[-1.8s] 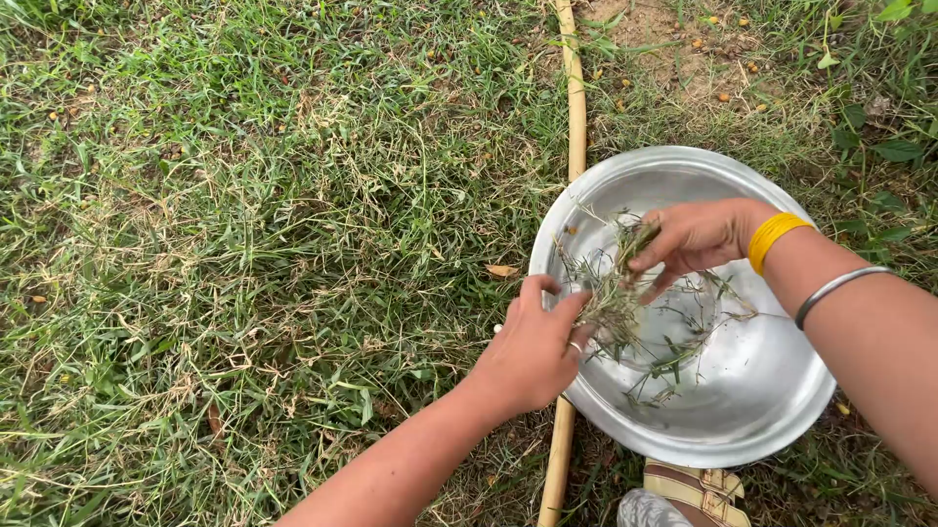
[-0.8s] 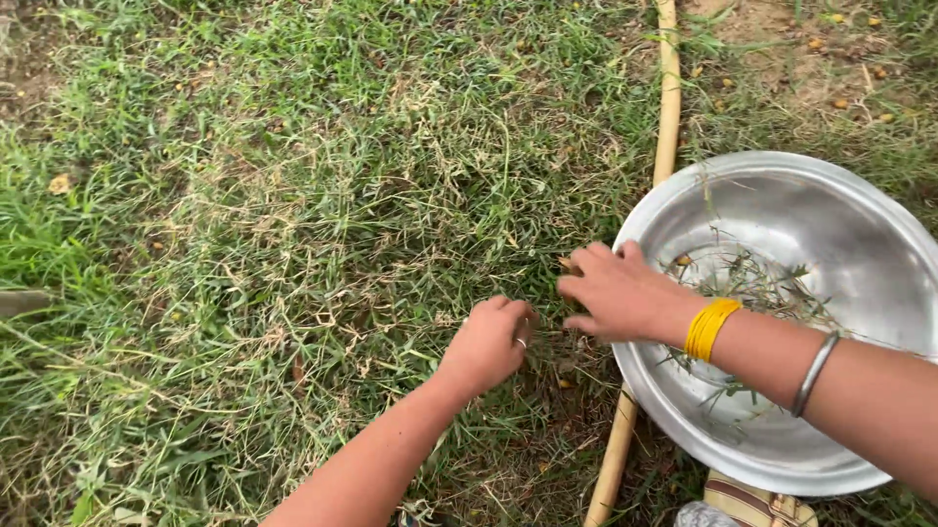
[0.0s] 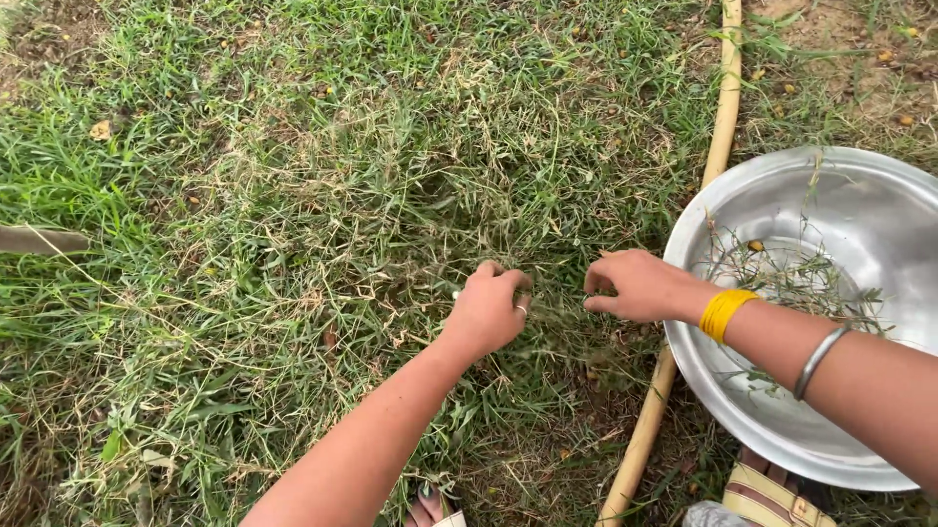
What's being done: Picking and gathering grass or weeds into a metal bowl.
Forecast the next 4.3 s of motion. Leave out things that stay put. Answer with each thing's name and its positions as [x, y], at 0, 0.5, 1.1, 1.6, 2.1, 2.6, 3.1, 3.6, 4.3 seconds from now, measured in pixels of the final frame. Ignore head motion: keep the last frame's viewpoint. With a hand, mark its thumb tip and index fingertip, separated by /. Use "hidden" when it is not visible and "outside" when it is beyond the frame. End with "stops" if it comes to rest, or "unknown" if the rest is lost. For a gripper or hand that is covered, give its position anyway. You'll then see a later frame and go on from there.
long grass strands: [545, 305] [544, 273] [582, 305] [565, 282] [557, 274] [535, 255] [545, 260] [561, 268] [577, 284]
left hand: [523, 302]/[525, 284] [523, 274]/[512, 237] [542, 299]/[582, 250] [530, 287]/[526, 280] [517, 270]/[517, 264] [484, 264]/[487, 262] [495, 266]/[495, 258] [530, 310]/[550, 259] [564, 284]/[560, 282]
right hand: [588, 306]/[595, 291] [555, 283]/[557, 290] [580, 301]/[579, 310] [598, 285]/[608, 289] [590, 288]/[601, 280] [583, 276]/[578, 274] [591, 270]/[580, 265] [581, 275]/[572, 265] [581, 296]/[578, 288]

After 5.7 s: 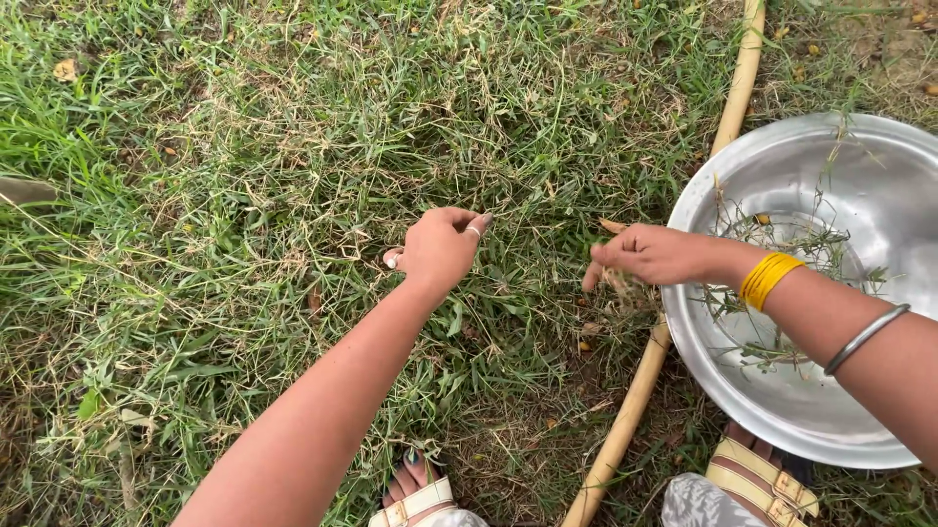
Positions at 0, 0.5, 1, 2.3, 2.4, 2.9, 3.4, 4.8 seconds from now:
long grass strands: [619, 285] [714, 206] [855, 282] hidden hidden hidden hidden hidden
small grass sprigs: hidden hidden hidden hidden hidden hidden [587, 250] [625, 228]
left hand: [486, 218]/[478, 224] [528, 242]/[518, 245] [534, 249]/[523, 252] [558, 267]/[547, 267] [554, 269]/[547, 267] [560, 244]/[551, 234] [580, 270]/[567, 269] [618, 272]/[613, 256]
right hand: [590, 246]/[591, 280] [676, 144]/[712, 184] [880, 192]/[925, 209] [679, 187]/[676, 184] [591, 240]/[592, 225] [607, 245]/[607, 244] [598, 246]/[593, 240] [637, 231]/[635, 226]

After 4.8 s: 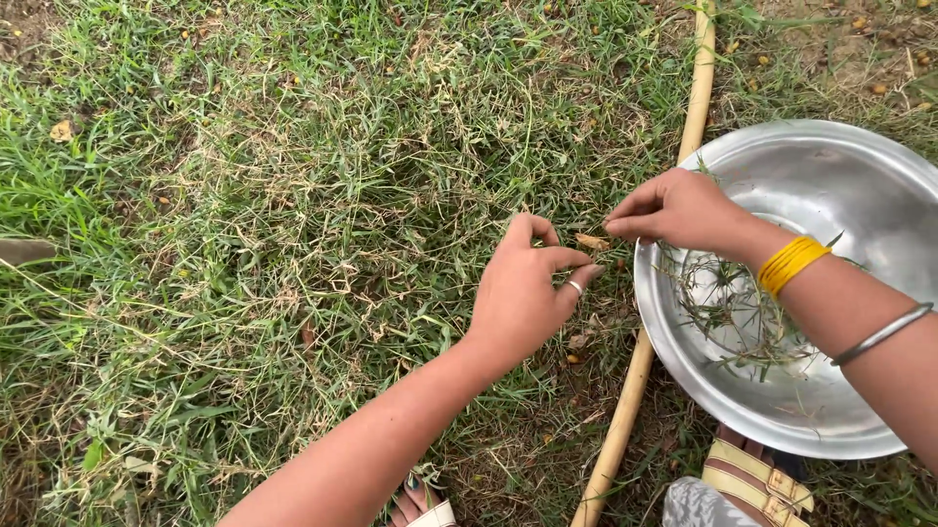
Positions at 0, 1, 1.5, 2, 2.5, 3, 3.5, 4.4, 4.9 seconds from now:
small grass sprigs: [604, 231] [603, 220] [580, 233] [571, 249] [606, 199] [662, 150] [623, 191] [798, 238] hidden
left hand: [592, 276]/[587, 261] [548, 250]/[543, 247] [566, 257]/[565, 253] [553, 251]/[556, 256] [556, 259]/[547, 247] [556, 268]/[560, 248] [532, 278]/[543, 271] [534, 316]/[540, 305] [533, 316]/[542, 304]
right hand: [615, 233]/[614, 229] [612, 226]/[606, 215] [595, 230]/[590, 221] [587, 255]/[585, 247] [612, 190]/[608, 195] [669, 131]/[660, 141] [630, 195]/[632, 185] [805, 217]/[820, 220] [649, 197]/[640, 194]

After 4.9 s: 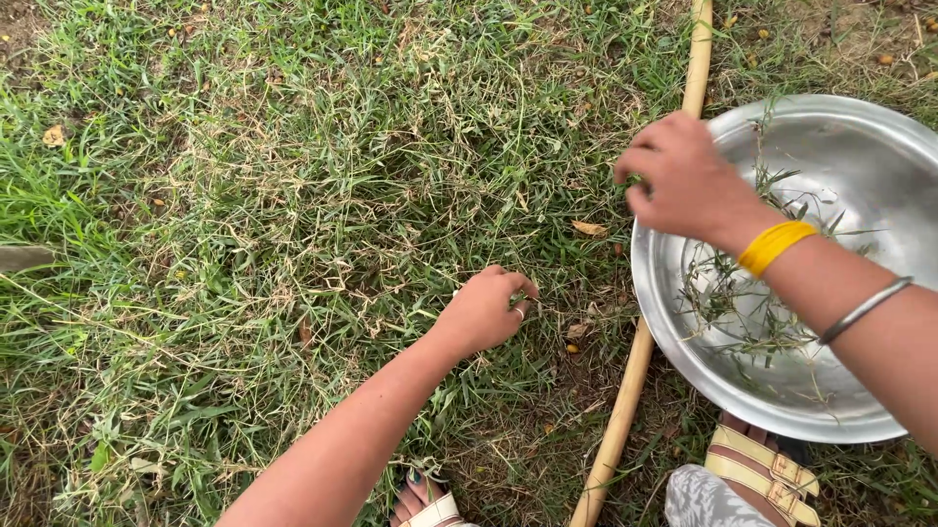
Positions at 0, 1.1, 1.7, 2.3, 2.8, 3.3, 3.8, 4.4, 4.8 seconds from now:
small tuft of weeds: hidden hidden [546, 257] [567, 300] [544, 291] [589, 194] [567, 228] [558, 234] [533, 267]
left hand: [522, 308]/[531, 295] [528, 322]/[553, 295] [528, 271]/[520, 269] [506, 301]/[512, 286] [495, 297]/[518, 279] [505, 297]/[521, 290] [529, 320]/[545, 305] [526, 291]/[532, 284] [532, 288]/[531, 275]
right hand: [635, 185]/[626, 182] [587, 246]/[592, 236] [553, 260]/[557, 256] [571, 319]/[577, 303] [555, 297]/[556, 296] [586, 177]/[590, 216] [568, 209]/[588, 253] [561, 220]/[567, 260] [542, 289]/[543, 264]

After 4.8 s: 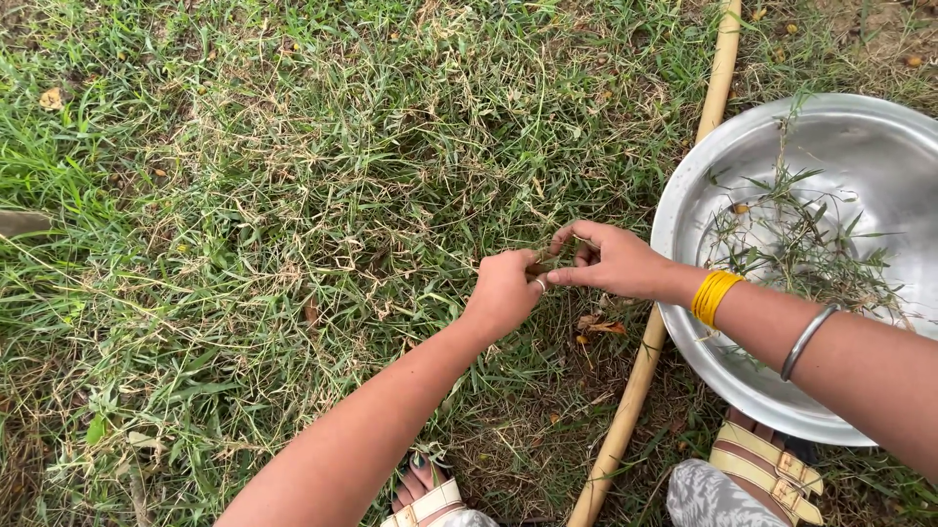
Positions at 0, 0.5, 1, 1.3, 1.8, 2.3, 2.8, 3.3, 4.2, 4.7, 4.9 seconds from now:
round metal bowl: [830, 269] [830, 269] [830, 269] [830, 269] [830, 269] [830, 269] [830, 269] [830, 269] [857, 264] [848, 274] [850, 269]
small tuft of weeds: [545, 261] [539, 250] [568, 234] [587, 225] [617, 186] [611, 184] [709, 225] hidden hidden hidden hidden
left hand: [543, 282]/[542, 268] [553, 283]/[544, 266] [533, 276]/[539, 258] [535, 275]/[537, 261] [517, 285]/[522, 275] [512, 305]/[544, 283] [535, 299]/[549, 294] [526, 304]/[537, 300] [526, 322]/[538, 318] stops
right hand: [554, 284]/[556, 258] [547, 272]/[546, 265] [566, 226]/[565, 235] [572, 213]/[572, 221] [610, 177]/[611, 185] [608, 183]/[607, 203] [719, 224]/[731, 219] [668, 191]/[696, 157] [657, 263]/[652, 266] [651, 343]/[650, 340] [646, 354]/[660, 346]

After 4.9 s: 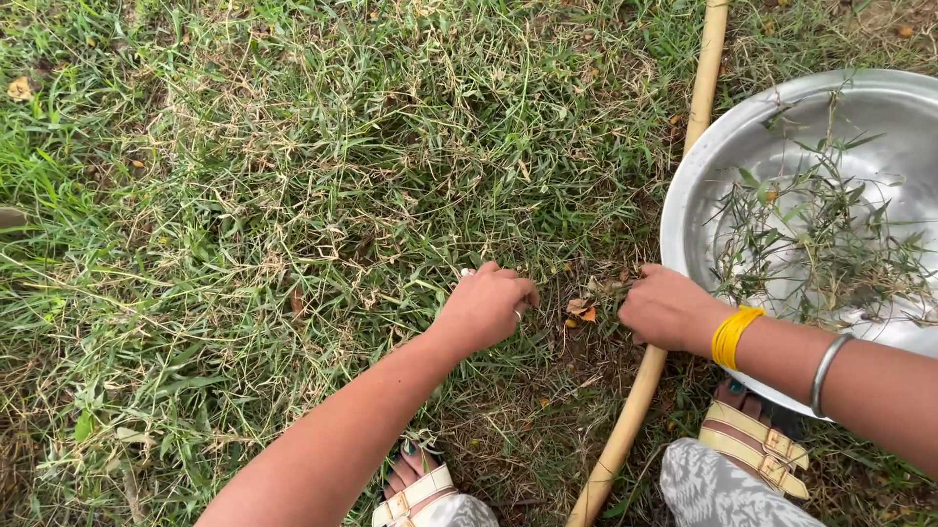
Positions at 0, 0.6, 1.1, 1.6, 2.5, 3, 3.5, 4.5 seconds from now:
pinch of grass blades: hidden [581, 321] [603, 214] [575, 304] [605, 212] [603, 194] [731, 119] hidden
left hand: [518, 310]/[529, 305] [521, 309]/[530, 305] [516, 299]/[529, 293] [511, 297]/[521, 291] [499, 293]/[515, 281] [492, 298]/[517, 281] [515, 288]/[525, 288] [491, 305]/[519, 292]
right hand: [638, 338]/[652, 329] [601, 338]/[605, 327] [589, 219]/[592, 218] [600, 329]/[588, 295] [596, 220]/[612, 170] [596, 209]/[595, 195] [718, 124]/[722, 113] [647, 201]/[649, 184]

